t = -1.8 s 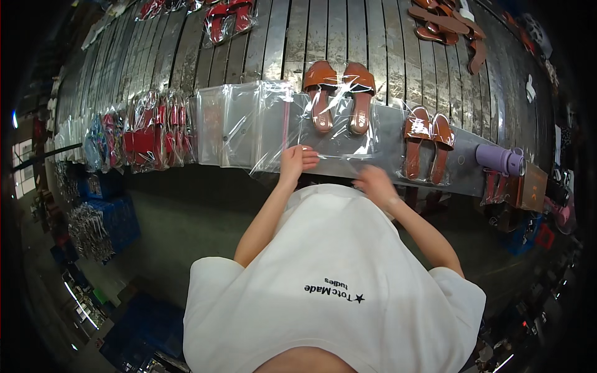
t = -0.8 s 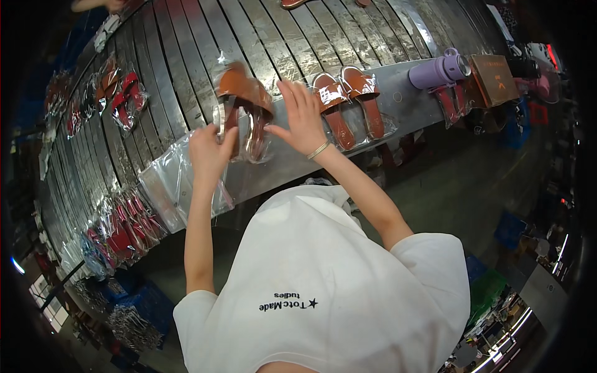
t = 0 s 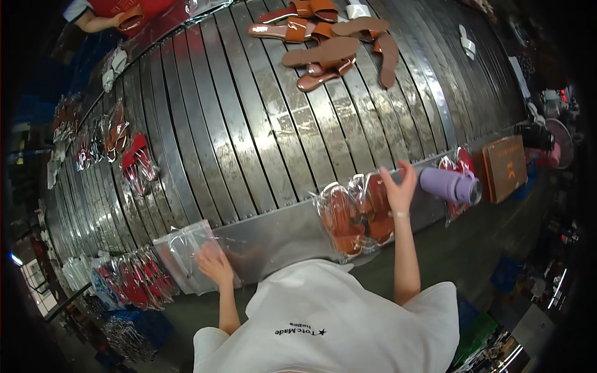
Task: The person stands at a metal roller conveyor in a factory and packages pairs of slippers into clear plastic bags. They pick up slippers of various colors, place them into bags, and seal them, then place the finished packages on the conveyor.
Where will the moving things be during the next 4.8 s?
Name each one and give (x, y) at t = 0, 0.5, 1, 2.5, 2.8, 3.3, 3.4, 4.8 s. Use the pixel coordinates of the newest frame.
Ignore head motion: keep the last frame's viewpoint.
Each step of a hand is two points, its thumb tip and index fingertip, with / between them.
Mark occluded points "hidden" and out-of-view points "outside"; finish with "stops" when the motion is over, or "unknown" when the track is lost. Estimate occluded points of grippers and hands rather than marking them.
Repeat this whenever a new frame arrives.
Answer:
pair of brown slippers: (322, 59) (304, 71) (229, 225) (209, 269) (199, 239) (204, 213) (212, 207) (363, 217)
clear plastic bag: hidden hidden hidden (195, 270) (189, 211) (184, 183) (180, 187) (266, 214)
left hand: (221, 253)/(202, 247) (221, 218)/(190, 206) (238, 249)/(229, 235) (210, 280)/(208, 275) (215, 276)/(199, 267) (225, 273)/(223, 257) (217, 273)/(216, 260) (250, 260)/(259, 260)
right hand: (379, 169)/(397, 159) (318, 62)/(322, 62) (289, 240)/(303, 194) (231, 260)/(236, 250) (221, 254)/(225, 246) (236, 239)/(235, 234) (240, 237)/(240, 230) (284, 270)/(287, 266)

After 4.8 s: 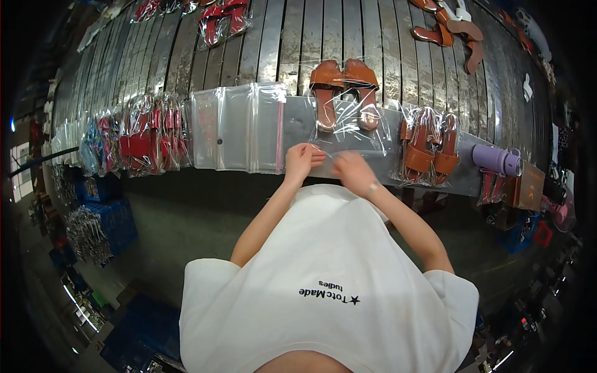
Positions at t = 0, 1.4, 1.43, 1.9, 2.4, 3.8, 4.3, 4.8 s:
pair of brown slippers: (435, 33) (435, 33) (435, 33) (433, 31) (376, 90) (273, 133) (307, 61) (353, 117)
clear plastic bag: (347, 107) (434, 149) stops
clear plastic bag: hidden hidden hidden hidden hidden (236, 130) (316, 44) (354, 129)
left hand: (311, 145)/(318, 150) (400, 172)/(396, 175) (400, 172)/(397, 175) (375, 143)/(376, 141) (306, 93)/(339, 95) (246, 132)/(249, 126) (324, 152)/(326, 152) (332, 141)/(333, 132)
right hand: (340, 172)/(344, 169) (451, 173)/(459, 171) (455, 170)/(467, 166) (431, 40)/(445, 41) (418, 102)/(418, 78) (282, 154)/(290, 138) (314, 90)/(326, 85) (358, 139)/(374, 133)

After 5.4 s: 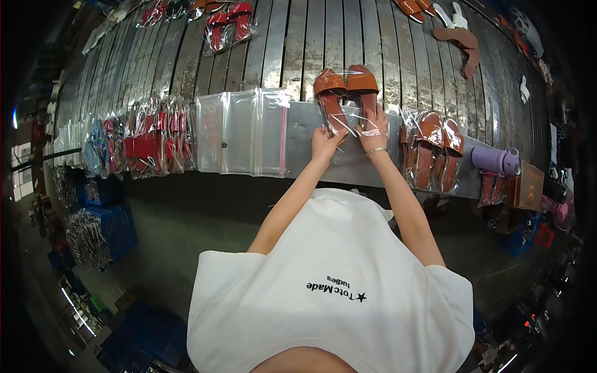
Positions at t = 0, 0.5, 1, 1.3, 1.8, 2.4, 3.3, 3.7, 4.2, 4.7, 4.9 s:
pair of brown slippers: (347, 98) (341, 100) (343, 100) (339, 128) (444, 135) (436, 147) (437, 153) stops
pair of brown slippers: (463, 47) (463, 47) (463, 47) (463, 47) (463, 47) (463, 47) (397, 36) (366, 119) (319, 99) (302, 136) (280, 134)
clear plastic bag: (348, 107) (342, 119) (342, 112) (338, 133) (440, 135) (432, 149) stops
left hand: (339, 136)/(333, 131) (304, 150)/(310, 153) (314, 146)/(321, 139) (305, 141)/(306, 148) (450, 151)/(477, 134) (421, 174)/(435, 157) (426, 40)/(408, 21) (381, 127)/(385, 120) (293, 125)/(290, 111) (247, 123)/(247, 120) (244, 130)/(245, 123)
right hand: (356, 127)/(363, 112) (353, 187)/(357, 181) (378, 153)/(367, 145) (358, 156)/(354, 159) (449, 147)/(450, 141) (469, 115)/(477, 117) (419, 88)/(424, 63) (346, 145)/(344, 135) (326, 125)/(326, 121) (312, 149)/(322, 138) (288, 147)/(299, 138)

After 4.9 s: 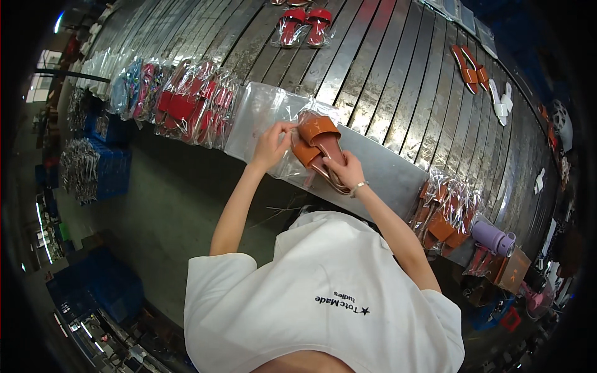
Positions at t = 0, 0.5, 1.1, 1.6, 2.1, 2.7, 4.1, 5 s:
pair of brown slippers: (319, 149) (347, 110) (407, 125) (378, 140) (373, 138) (364, 152) (450, 212) (450, 212)
pair of brown slippers: (471, 69) (471, 69) (471, 69) (471, 69) (471, 69) (471, 69) (465, 64) (407, 96)
clear plastic bag: (297, 140) (334, 88) (404, 127) (375, 152) (368, 153) (361, 158) (448, 213) (448, 213)
left hand: (292, 133)/(295, 127) (355, 166)/(366, 148) (376, 195)/(386, 180) (354, 172)/(353, 172) (325, 166)/(330, 175) (331, 157)/(328, 161) (381, 142)/(382, 140) (329, 124)/(359, 132)
right hand: (324, 165)/(335, 160) (361, 141)/(366, 138) (405, 146)/(408, 147) (373, 174)/(387, 160) (358, 221)/(361, 218) (380, 183)/(378, 182) (454, 69)/(451, 73) (433, 114)/(425, 97)

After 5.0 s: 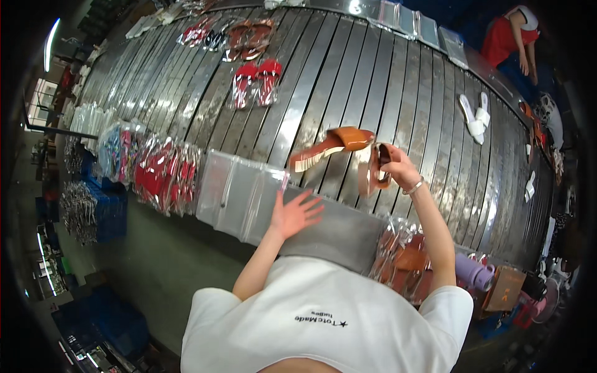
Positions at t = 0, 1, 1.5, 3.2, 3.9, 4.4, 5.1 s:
pair of brown slippers: (350, 154) (286, 219) (263, 234) (342, 209) (342, 201) (344, 198) (361, 256)
clear plastic bag: hidden (258, 202) (257, 202) (342, 206) (341, 212) (340, 205) (360, 251)
left hand: (278, 190)/(310, 192) (267, 197)/(267, 188) (243, 204)/(243, 202) (324, 248)/(327, 230) (300, 237)/(306, 242) (301, 238)/(303, 237) (358, 284)/(372, 275)
right hand: (381, 167)/(373, 148) (308, 235)/(316, 219) (283, 237)/(294, 228) (346, 221)/(357, 215) (324, 271)/(331, 268) (352, 258)/(348, 250) (371, 268)/(384, 258)

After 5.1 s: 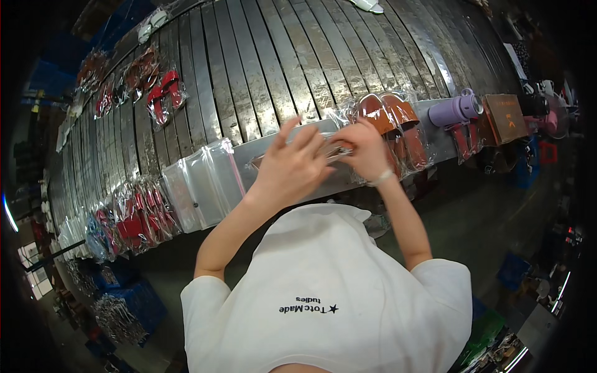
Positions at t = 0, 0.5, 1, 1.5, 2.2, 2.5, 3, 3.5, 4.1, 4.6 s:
pair of brown slippers: (322, 151) (384, 146) (386, 125) (390, 134) stops
pair of white slippers: (367, 5) (367, 5) (367, 5) outside (277, 148) (256, 142) (256, 168) (209, 145) (256, 87) (278, 138)
clear plastic bag: (322, 151) (381, 146) (384, 130) (389, 131) stops
clear plastic bag: hidden hidden hidden hidden hidden hidden (218, 186) (207, 146) (246, 89) (282, 144)
left hand: (324, 168)/(327, 147) (385, 141)/(391, 121) (365, 120)/(371, 104) (267, 139)/(271, 136) (264, 164)/(268, 157) (262, 168)/(255, 155) (209, 183)/(207, 179) (262, 181)/(255, 170) (232, 151)/(236, 145) (286, 180)/(283, 165)
right hand: (338, 153)/(339, 134) (409, 127)/(415, 125) (377, 22)/(392, 24) (334, 6)/(335, 8) (309, 157)/(318, 124) (276, 167)/(283, 151) (281, 186)/(281, 164) (242, 169)/(247, 145) (272, 118)/(286, 103) (298, 157)/(308, 136)

